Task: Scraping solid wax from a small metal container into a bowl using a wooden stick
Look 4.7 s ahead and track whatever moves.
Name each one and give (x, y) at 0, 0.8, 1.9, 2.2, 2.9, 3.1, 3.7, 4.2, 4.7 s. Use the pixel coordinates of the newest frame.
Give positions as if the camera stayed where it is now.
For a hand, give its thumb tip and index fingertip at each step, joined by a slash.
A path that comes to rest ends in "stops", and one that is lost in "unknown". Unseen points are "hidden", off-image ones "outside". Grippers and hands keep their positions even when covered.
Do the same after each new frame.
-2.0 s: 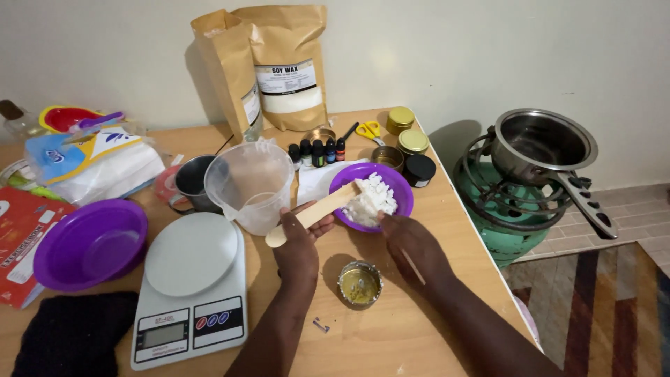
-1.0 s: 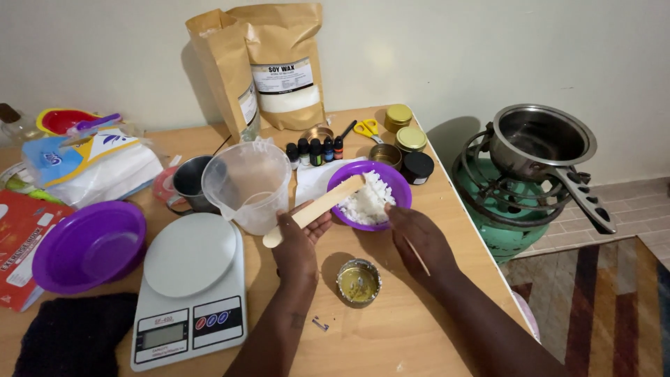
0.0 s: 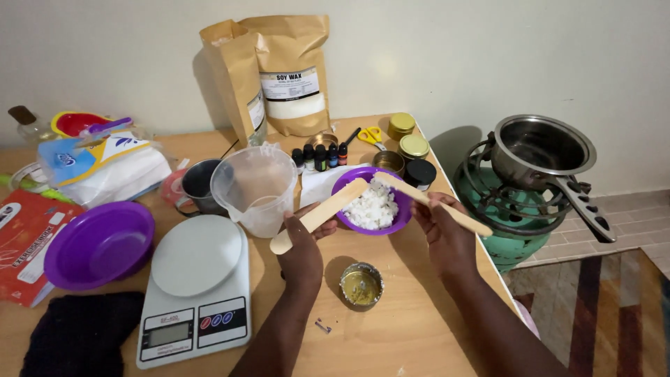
wide wooden stick: (319, 216) (317, 217) (311, 217) (308, 217) (430, 224) (413, 230) (386, 274) (386, 310) (392, 319)
wide wooden stick: (432, 203) (407, 212) (399, 216) stops
small gold metal tin: (361, 285) (361, 285) (361, 285) (361, 285) (361, 285) (361, 287) (349, 283) stops
left hand: (289, 215)/(317, 204) (284, 222)/(311, 203) (286, 218)/(309, 204) (280, 219)/(305, 205) (384, 324)/(344, 231) (372, 323)/(357, 261) (362, 301)/(345, 265) (354, 300)/(347, 252) (357, 299)/(351, 253)
right hand: (434, 201)/(432, 195) (405, 219)/(399, 201) (392, 217)/(427, 184) (462, 222)/(463, 188) (395, 236)/(409, 201) (390, 240)/(399, 212) (378, 252)/(364, 254) (369, 297)/(359, 284) (381, 307)/(370, 295)

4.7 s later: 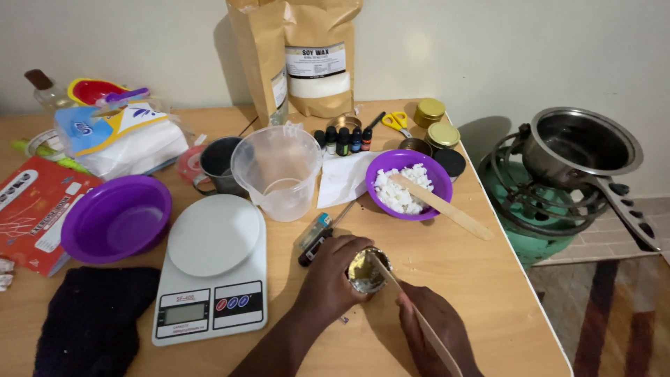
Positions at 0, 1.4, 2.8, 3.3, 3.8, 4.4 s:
wide wooden stick: (417, 316) (423, 317) (447, 288) (437, 302) (451, 299) (421, 276)
left hand: (377, 291)/(373, 244) (372, 293)/(377, 246) (372, 290)/(377, 246) (364, 285)/(374, 249) (379, 277)/(371, 244) (350, 269)/(361, 243)
right hand: (406, 303)/(393, 289) (399, 311)/(381, 292) (430, 270)/(405, 268) (418, 282)/(391, 292) (435, 275)/(407, 274) (406, 259)/(384, 272)

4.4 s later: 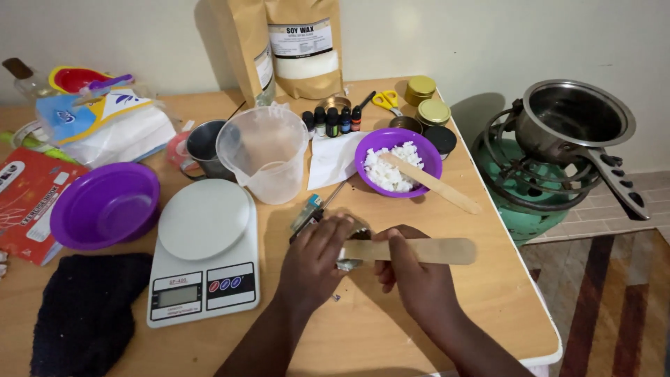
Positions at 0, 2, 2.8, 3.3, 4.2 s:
wide wooden stick: (408, 250) (410, 286) (394, 287) (387, 269) (404, 298)
small gold metal tin: (351, 245) (330, 247) (327, 241) (319, 247) (340, 268)
left hand: (340, 247)/(349, 220) (310, 205)/(347, 220) (293, 214)/(328, 216) (297, 212)/(330, 221) (343, 228)/(358, 254)
right hand: (393, 234)/(372, 248) (388, 268)/(375, 254) (383, 274)/(378, 263) (372, 251)/(358, 242) (370, 286)/(350, 269)

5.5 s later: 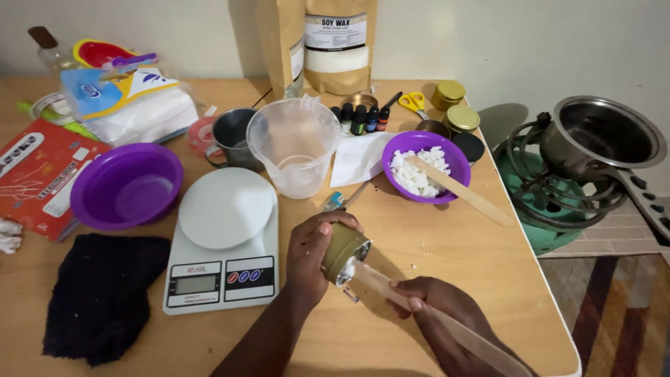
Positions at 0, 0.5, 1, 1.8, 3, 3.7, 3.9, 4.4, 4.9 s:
wide wooden stick: (438, 319) (429, 313) (418, 297) (425, 300) (448, 256) (431, 286) (417, 303) (415, 310) (413, 282)
small gold metal tin: (344, 254) (343, 250) (343, 254) (344, 250) (366, 234) (351, 248) (352, 252) (353, 251) (347, 252)
left hand: (329, 223)/(357, 231) (326, 217)/(353, 225) (320, 222)/(351, 226) (327, 218)/(354, 224) (349, 214)/(358, 214) (340, 206)/(369, 224) (344, 207)/(363, 228) (348, 213)/(363, 229) (344, 223)/(358, 230)
right hand: (415, 299)/(398, 298) (406, 304)/(390, 277) (406, 283)/(379, 275) (407, 281)/(380, 276) (439, 240)/(407, 233) (408, 275)/(389, 261) (399, 302)/(377, 263) (403, 302)/(378, 271) (388, 266)/(364, 261)

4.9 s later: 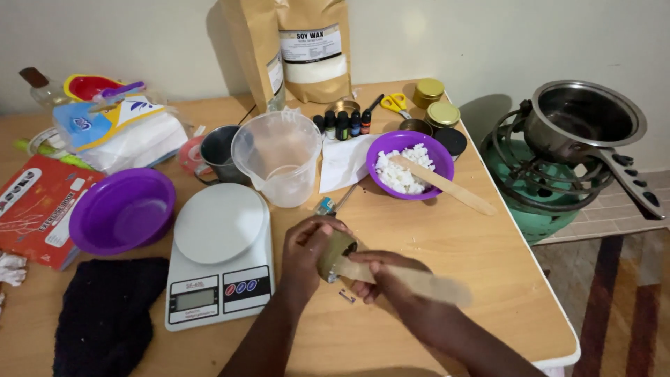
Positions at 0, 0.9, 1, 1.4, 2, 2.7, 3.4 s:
wide wooden stick: (400, 279) (413, 300) (409, 295) (415, 312) (414, 284) (381, 299) (404, 246)
small gold metal tin: (336, 256) (330, 254) (331, 254) (328, 251) (326, 251) (326, 257) (319, 243)
left hand: (331, 228)/(345, 233) (317, 232)/(331, 226) (318, 233)/(331, 228) (318, 226)/(329, 222) (315, 232)/(326, 224) (312, 232)/(324, 230) (281, 223)/(317, 210)
right hand: (374, 266)/(353, 263) (390, 283)/(369, 276) (390, 277)/(366, 275) (401, 287)/(385, 260) (395, 269)/(370, 268) (352, 272)/(327, 273) (415, 237)/(389, 220)

